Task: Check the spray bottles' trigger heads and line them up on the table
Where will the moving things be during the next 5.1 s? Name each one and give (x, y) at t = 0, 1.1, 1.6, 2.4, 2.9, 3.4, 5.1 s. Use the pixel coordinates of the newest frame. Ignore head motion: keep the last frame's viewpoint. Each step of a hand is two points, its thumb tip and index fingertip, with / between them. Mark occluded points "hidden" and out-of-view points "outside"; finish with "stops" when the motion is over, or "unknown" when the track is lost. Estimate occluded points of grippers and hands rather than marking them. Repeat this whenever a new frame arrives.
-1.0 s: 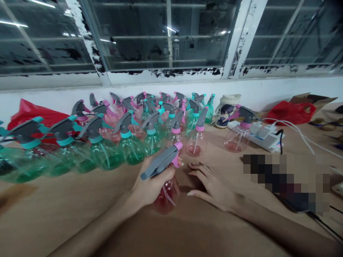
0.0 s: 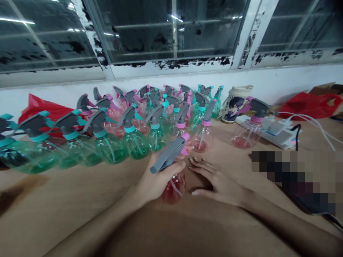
left hand: (182, 162)/(186, 157) (181, 163)/(181, 160) (178, 160)/(170, 164) (179, 164)/(173, 168) (178, 163)/(178, 162) (174, 160)/(170, 165) (175, 160)/(169, 165)

